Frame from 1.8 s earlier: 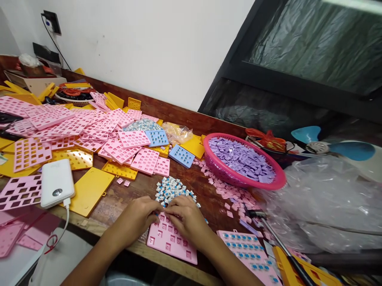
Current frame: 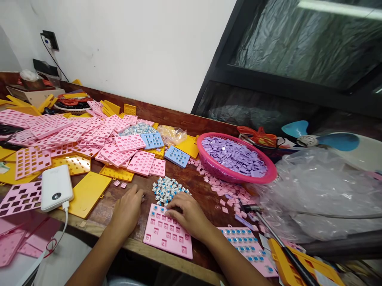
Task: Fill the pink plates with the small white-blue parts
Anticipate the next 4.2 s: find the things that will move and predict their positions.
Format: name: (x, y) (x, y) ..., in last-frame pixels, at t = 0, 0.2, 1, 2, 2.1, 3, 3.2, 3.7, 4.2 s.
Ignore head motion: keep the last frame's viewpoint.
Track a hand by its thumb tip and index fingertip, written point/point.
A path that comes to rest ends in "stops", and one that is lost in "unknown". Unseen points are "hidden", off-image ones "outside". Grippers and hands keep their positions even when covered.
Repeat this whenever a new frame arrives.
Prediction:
small white-blue switch: (144, 195) (144, 198) (136, 196) (133, 193) (133, 193) (133, 193) (133, 193) (133, 193) (134, 196)
left hand: (141, 197)/(144, 197) (143, 197)/(143, 199) (137, 194)/(139, 197) (162, 214)/(164, 214) (161, 215)/(164, 216) (162, 215)/(165, 217) (160, 214)/(166, 215) (159, 211)/(162, 216) (134, 196)/(139, 196)
right hand: (166, 211)/(167, 211) (166, 211)/(167, 211) (172, 204)/(172, 206) (176, 201)/(173, 199) (176, 202)/(172, 200) (176, 214)/(173, 214) (176, 212)/(173, 210) (170, 205)/(168, 201) (172, 203)/(169, 201)

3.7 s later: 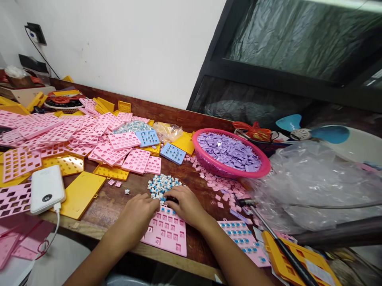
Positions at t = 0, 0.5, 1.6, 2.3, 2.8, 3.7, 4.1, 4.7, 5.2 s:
left hand: (154, 209)/(156, 214) (129, 195)/(134, 195) (148, 221)/(157, 222) (150, 221)/(155, 225) (148, 217)/(151, 224) (145, 202)/(158, 197) (146, 201)/(151, 201) (160, 221)/(159, 224) (159, 221)/(156, 224)
right hand: (166, 202)/(163, 198) (167, 201)/(164, 198) (158, 218)/(156, 218) (157, 215)/(158, 216) (164, 200)/(158, 195) (164, 197)/(160, 194) (165, 199)/(161, 197) (170, 196)/(166, 198) (170, 200)/(165, 198)

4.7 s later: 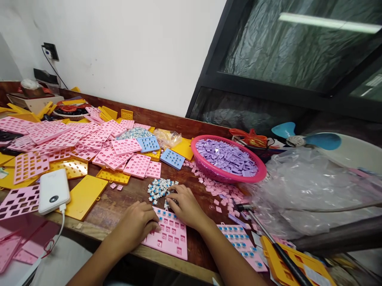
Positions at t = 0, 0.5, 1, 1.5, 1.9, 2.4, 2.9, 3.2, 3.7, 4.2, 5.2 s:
pink plate with square sockets: (165, 232) (165, 232) (160, 221) (160, 224) (158, 225) (160, 226) (160, 226) (164, 228) (166, 228) (166, 223) (166, 224)
left hand: (159, 223)/(159, 226) (158, 223)/(156, 226) (150, 216)/(149, 217) (152, 219)/(150, 222) (149, 209)/(152, 206) (146, 202)/(153, 198) (145, 202)/(148, 203) (151, 224)/(153, 226) (149, 235)/(153, 233) (153, 230)/(157, 229) (138, 199)/(147, 192)
right hand: (169, 199)/(165, 201) (169, 203)/(164, 201) (165, 210)/(163, 209) (157, 216)/(158, 216) (158, 215)/(159, 214) (166, 200)/(165, 198) (167, 203)/(164, 199) (170, 211)/(170, 209) (174, 220)/(171, 221) (172, 215)/(170, 217) (174, 211)/(172, 214)

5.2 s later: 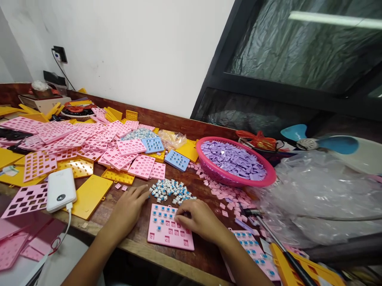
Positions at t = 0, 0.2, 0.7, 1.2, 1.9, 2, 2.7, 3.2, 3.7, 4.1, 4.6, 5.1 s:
left hand: (143, 200)/(152, 193) (144, 202)/(151, 199) (151, 233)/(161, 235) (152, 235)/(161, 235) (152, 231)/(159, 230) (152, 231)/(157, 233) (161, 213)/(162, 213) (165, 207)/(165, 205) (158, 200)/(161, 201) (166, 212)/(172, 208) (167, 221)/(175, 222) (164, 221)/(169, 220)
right hand: (179, 213)/(177, 216) (181, 200)/(176, 199) (178, 203)/(176, 202) (182, 206)/(180, 203) (184, 222)/(180, 222) (185, 220)/(180, 222) (182, 212)/(179, 213) (180, 213)/(177, 214) (183, 201)/(178, 199) (184, 201)/(182, 198) (185, 221)/(180, 218) (184, 218)/(181, 216)

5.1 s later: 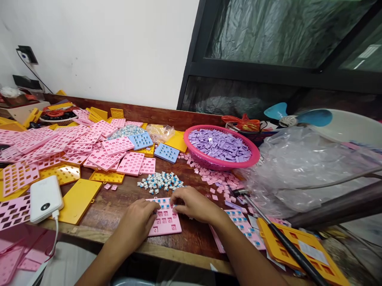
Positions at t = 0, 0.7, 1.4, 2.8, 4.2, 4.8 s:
left hand: (154, 214)/(159, 212) (153, 212)/(156, 218) (155, 211)/(159, 211) (160, 217)/(169, 214) (155, 210)/(158, 210) (154, 210)/(156, 210)
right hand: (174, 209)/(171, 207) (176, 206)/(173, 209) (173, 203)/(171, 207) (174, 189)/(168, 185) (163, 210)/(159, 213) (161, 209)/(160, 212)

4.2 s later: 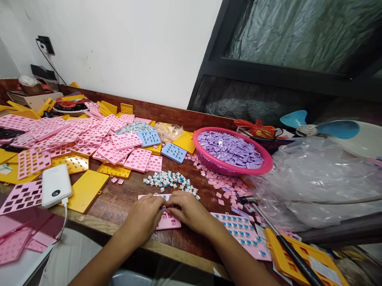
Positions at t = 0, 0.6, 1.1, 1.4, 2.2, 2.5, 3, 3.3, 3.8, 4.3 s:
left hand: (160, 208)/(164, 208) (160, 208)/(162, 208) (159, 205)/(162, 205) (151, 194)/(157, 184) (141, 189)/(150, 184) (146, 191)/(149, 193) (145, 192)/(144, 198) (145, 192)/(146, 198) (149, 197)/(156, 195) (161, 220)/(170, 219)
right hand: (168, 209)/(165, 211) (167, 207)/(165, 210) (183, 192)/(179, 192) (187, 191)/(186, 191) (176, 204)/(176, 204) (171, 215)/(173, 214) (179, 214)/(175, 214) (177, 214)/(175, 217) (182, 207)/(179, 208) (185, 203)/(180, 201)

